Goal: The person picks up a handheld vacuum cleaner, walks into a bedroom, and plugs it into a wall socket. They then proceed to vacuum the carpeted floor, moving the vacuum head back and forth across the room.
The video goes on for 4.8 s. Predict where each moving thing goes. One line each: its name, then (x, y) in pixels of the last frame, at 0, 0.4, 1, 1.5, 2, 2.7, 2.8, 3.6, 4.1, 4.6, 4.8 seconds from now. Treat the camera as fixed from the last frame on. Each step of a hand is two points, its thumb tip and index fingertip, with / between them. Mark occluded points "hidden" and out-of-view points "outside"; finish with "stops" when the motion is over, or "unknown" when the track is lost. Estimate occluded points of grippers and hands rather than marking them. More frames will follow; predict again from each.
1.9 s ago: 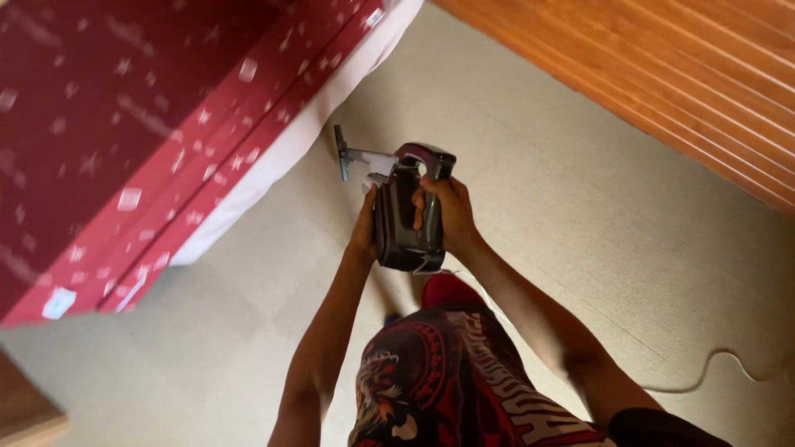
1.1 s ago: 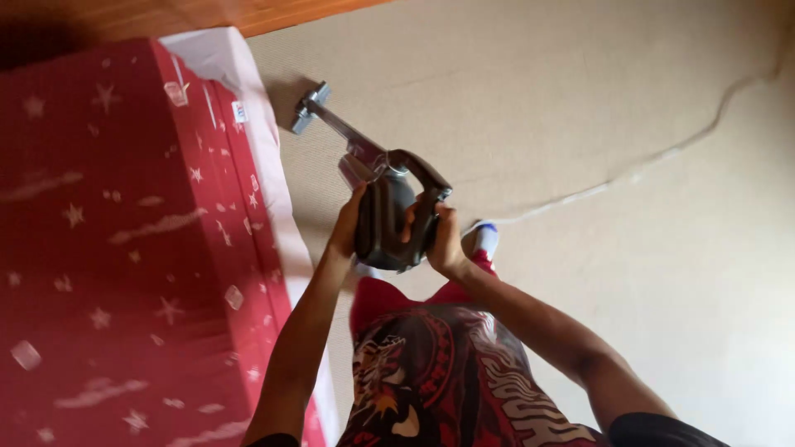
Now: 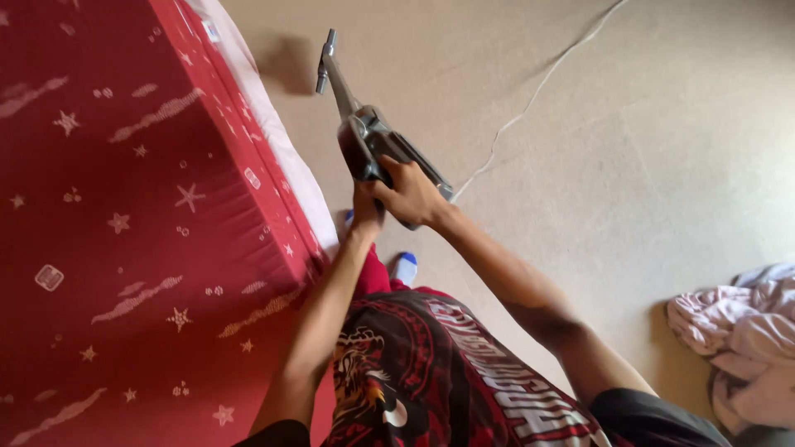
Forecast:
dark grey corded stick vacuum cleaner: (368, 139) (335, 172) (329, 137) (370, 109) (404, 111) (393, 135) (403, 146) (421, 217) (352, 253) (321, 206) (298, 155)
left hand: (361, 157)/(376, 153) (326, 202)/(339, 196) (315, 142)/(320, 141) (363, 101)/(358, 96) (396, 108)/(389, 99) (391, 207)/(390, 161) (405, 216)/(398, 167) (416, 267)/(424, 254) (381, 293)/(367, 282) (355, 246)/(345, 233) (334, 188)/(322, 178)
right hand: (368, 188)/(383, 188) (320, 218)/(334, 220) (317, 140)/(323, 158) (441, 119)/(427, 131) (465, 118)/(450, 130) (406, 159)/(397, 161) (419, 164)/(407, 174) (444, 223)/(448, 224) (378, 243)/(383, 243) (346, 203)/(351, 205) (324, 147)/(328, 153)

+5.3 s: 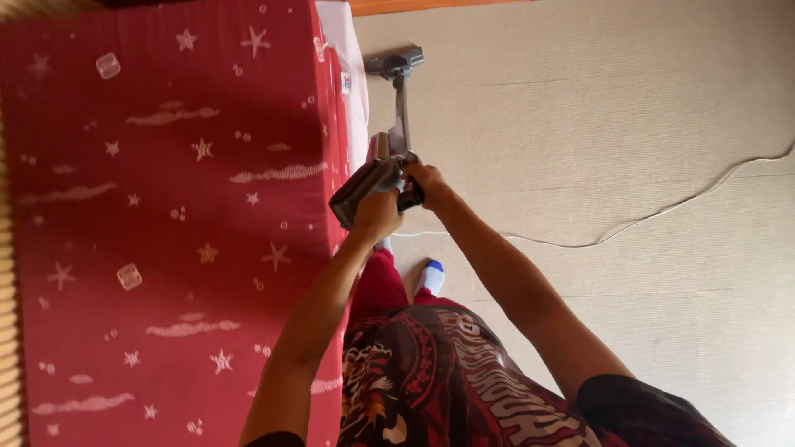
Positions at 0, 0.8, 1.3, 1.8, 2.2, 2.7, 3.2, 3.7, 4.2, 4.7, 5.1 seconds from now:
dark grey corded stick vacuum cleaner: (385, 171) (371, 127) (392, 193) (409, 151) (419, 107) (441, 133) (493, 198) (490, 152) (485, 95) (505, 147) (547, 193)
left hand: (397, 211)/(396, 203) (375, 174)/(377, 169) (399, 245)/(399, 239) (414, 200)/(414, 196) (426, 152)/(424, 151) (450, 182)/(452, 177) (506, 252)/(505, 246) (500, 203)/(498, 196) (497, 144)/(498, 140) (514, 196)/(515, 191) (563, 246)/(560, 240)
right hand: (405, 174)/(407, 179) (396, 137)/(406, 137) (423, 205)/(427, 211) (438, 163)/(440, 168) (445, 122)/(452, 125) (469, 145)/(476, 147) (525, 207)/(524, 213) (517, 160)/(516, 169) (517, 106)/(520, 113) (535, 155)/(538, 161) (577, 202)/(575, 210)

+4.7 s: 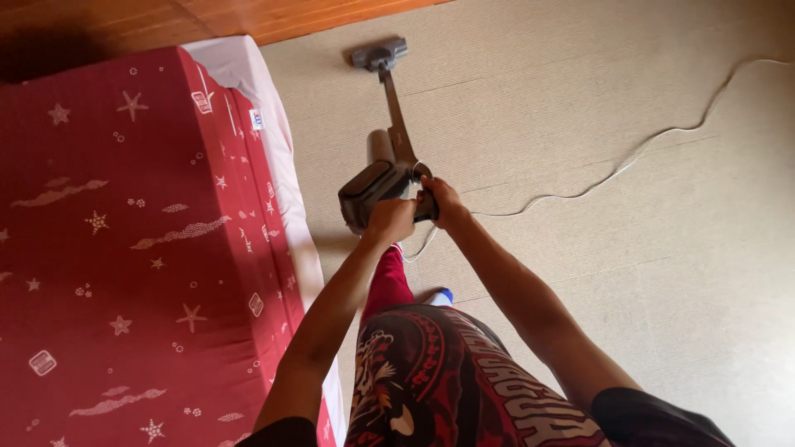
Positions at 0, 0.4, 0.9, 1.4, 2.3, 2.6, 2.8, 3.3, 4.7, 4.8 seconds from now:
dark grey corded stick vacuum cleaner: (393, 174) (426, 220) (424, 172) (423, 109) (498, 196) (503, 199) (499, 172) (487, 98) (573, 171) (566, 158)
left hand: (407, 222)/(410, 215) (444, 272)/(444, 265) (440, 222)/(439, 216) (437, 156)/(437, 152) (517, 247)/(517, 241) (524, 248)/(520, 242) (519, 224)/(514, 218) (506, 143)/(504, 139) (599, 225)/(590, 215) (593, 210)/(582, 200)
right hand: (425, 176)/(430, 180) (461, 222)/(462, 229) (456, 177)/(457, 185) (453, 118)/(458, 121) (527, 199)/(528, 207) (528, 198)/(529, 206) (524, 175)/(527, 183) (517, 100)/(521, 107) (594, 172)/(594, 181) (588, 161)/(590, 171)

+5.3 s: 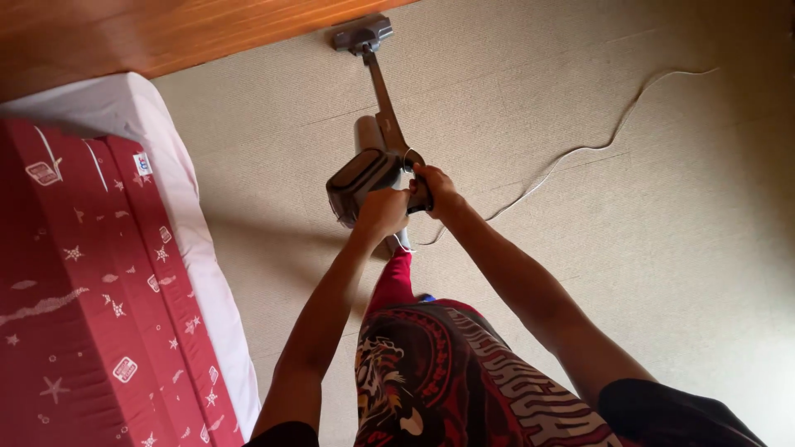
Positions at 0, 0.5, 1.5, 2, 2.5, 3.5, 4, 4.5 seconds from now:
dark grey corded stick vacuum cleaner: (383, 161) (400, 179) (457, 201) (448, 132) (482, 158) (532, 182) (511, 128) (542, 158)
left hand: (401, 214)/(402, 206) (417, 227)/(420, 218) (471, 253)/(469, 247) (467, 184)/(466, 176) (499, 209)/(498, 201) (548, 232)/(547, 226) (531, 175)/(530, 170) (565, 206)/(563, 195)
right hand: (417, 164)/(422, 170) (433, 179)/(438, 185) (491, 204)/(491, 211) (482, 135)/(483, 143) (516, 161)/(518, 169) (563, 184)/(563, 192) (540, 131)/(539, 134) (570, 155)/(572, 160)

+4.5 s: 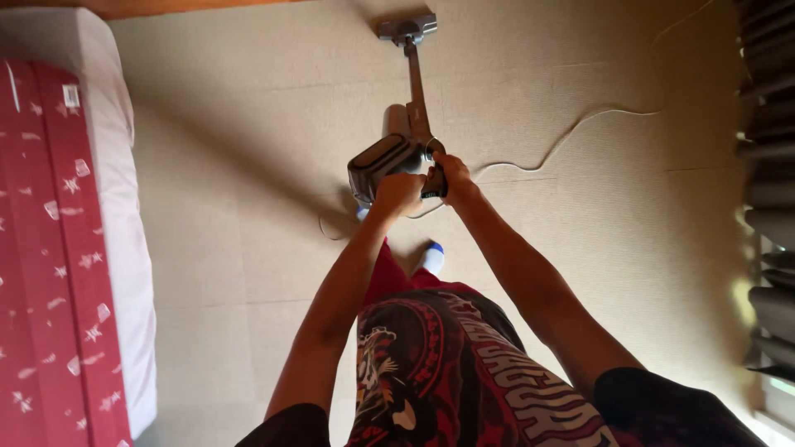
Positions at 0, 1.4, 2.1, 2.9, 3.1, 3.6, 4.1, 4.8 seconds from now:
dark grey corded stick vacuum cleaner: (405, 149) (477, 146) (496, 126) (512, 171) (516, 137) (547, 88) (555, 143) (600, 161)
left hand: (415, 198)/(419, 188) (486, 198)/(486, 192) (509, 178)/(510, 171) (523, 226)/(521, 218) (527, 190)/(527, 183) (565, 138)/(565, 134) (569, 193)/(566, 186) (621, 214)/(614, 205)
right hand: (437, 152)/(440, 157) (511, 150)/(507, 163) (521, 132)/(524, 140) (547, 180)/(543, 189) (549, 148)/(546, 157) (578, 98)/(577, 109) (581, 150)/(581, 159) (638, 168)/(633, 179)

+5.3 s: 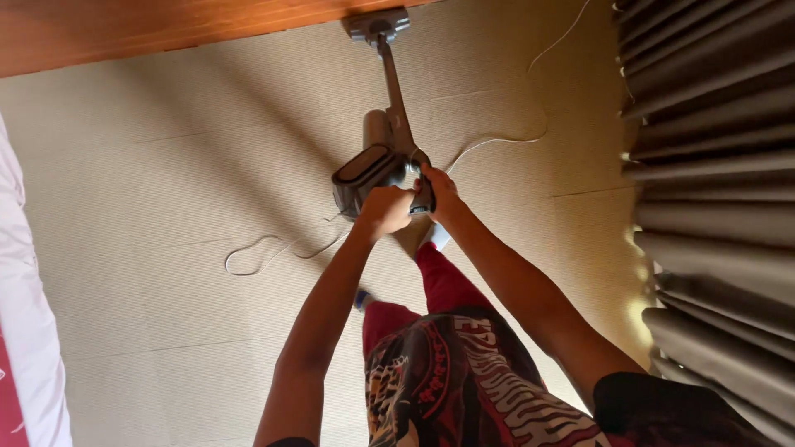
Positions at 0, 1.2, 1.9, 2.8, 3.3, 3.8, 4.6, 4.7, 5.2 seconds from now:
dark grey corded stick vacuum cleaner: (389, 156) (415, 255) (451, 156) (497, 267) (519, 209) (541, 133) (570, 198) (577, 217) (581, 180)
left hand: (402, 213)/(405, 205) (430, 315)/(433, 299) (465, 213)/(465, 206) (513, 333)/(510, 314) (541, 271)/(537, 256) (562, 188)/(555, 181) (582, 256)/(579, 245) (586, 276)/(584, 261) (612, 243)/(605, 230)
right hand: (424, 165)/(429, 174) (459, 254)/(458, 262) (482, 164)/(482, 174) (531, 268)/(530, 277) (544, 212)/(543, 220) (569, 138)/(567, 145) (605, 206)/(601, 213) (598, 251)/(612, 231) (603, 188)/(601, 194)

